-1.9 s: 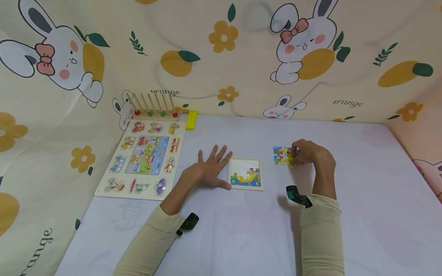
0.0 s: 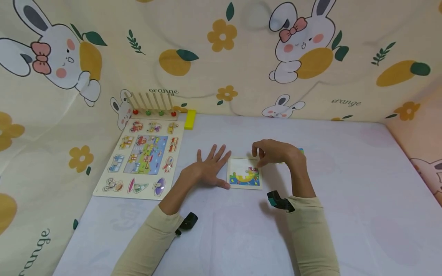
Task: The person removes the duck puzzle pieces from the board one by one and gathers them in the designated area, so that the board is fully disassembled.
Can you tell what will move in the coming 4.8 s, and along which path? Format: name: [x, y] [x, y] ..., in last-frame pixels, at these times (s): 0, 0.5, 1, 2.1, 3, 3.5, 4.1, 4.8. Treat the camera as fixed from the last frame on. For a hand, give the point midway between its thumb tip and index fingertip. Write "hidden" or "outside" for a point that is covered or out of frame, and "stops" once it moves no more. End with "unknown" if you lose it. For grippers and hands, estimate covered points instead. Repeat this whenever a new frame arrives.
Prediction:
pink and blue edge puzzle piece: [252, 170] [252, 171] [252, 171] [252, 170] [299, 153] [305, 152] [302, 158] [300, 160]
right hand: [260, 163] [253, 170] [255, 173] [254, 170] [297, 155] [307, 157] [308, 159] [307, 164]

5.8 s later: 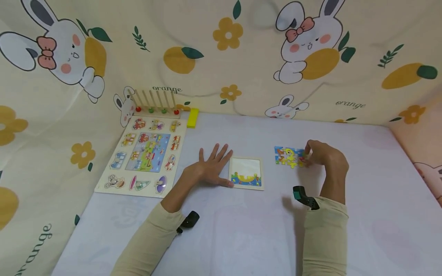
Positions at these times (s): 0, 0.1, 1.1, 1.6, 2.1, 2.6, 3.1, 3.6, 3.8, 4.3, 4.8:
blue and green corner puzzle piece: [235, 179] [235, 179] [235, 179] [235, 179] [235, 179] [235, 180] [235, 179] [234, 179] [234, 177] [267, 165] [282, 169]
right hand: [310, 160] [309, 159] [262, 164] [249, 172] [244, 176] [246, 178] [245, 177] [241, 175] [241, 172] [274, 163] [289, 166]

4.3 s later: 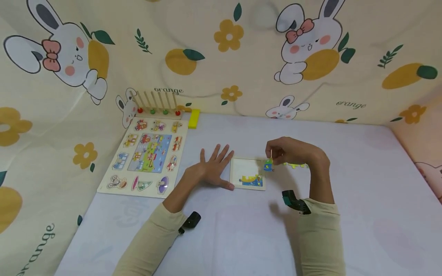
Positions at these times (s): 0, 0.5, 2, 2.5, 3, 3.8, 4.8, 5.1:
blue and green corner puzzle piece: [268, 166] [283, 169] stops
right hand: [275, 163] [290, 166] [291, 172] [290, 171] [284, 167] [258, 175] [255, 178] [255, 179]

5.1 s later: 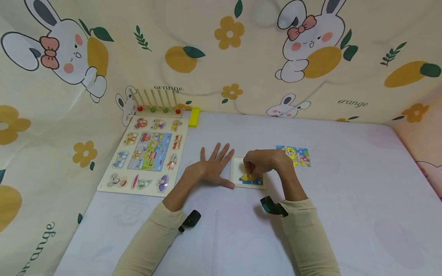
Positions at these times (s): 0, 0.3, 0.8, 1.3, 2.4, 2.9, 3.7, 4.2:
yellow and blue edge puzzle piece: [247, 179] [249, 177] [267, 166] [294, 165] [294, 169] stops
right hand: [256, 178] [257, 175] [276, 164] [303, 166] [308, 171] [306, 172] [296, 168] [274, 168]

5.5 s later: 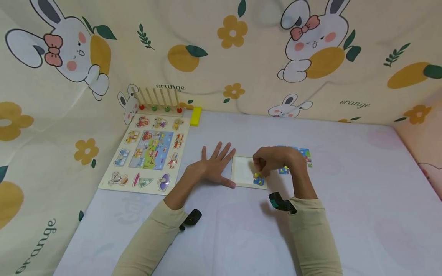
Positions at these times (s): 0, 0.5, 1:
blue and yellow corner puzzle piece: [259, 179] [270, 167] [295, 162]
right hand: [265, 173] [275, 164] [302, 158]

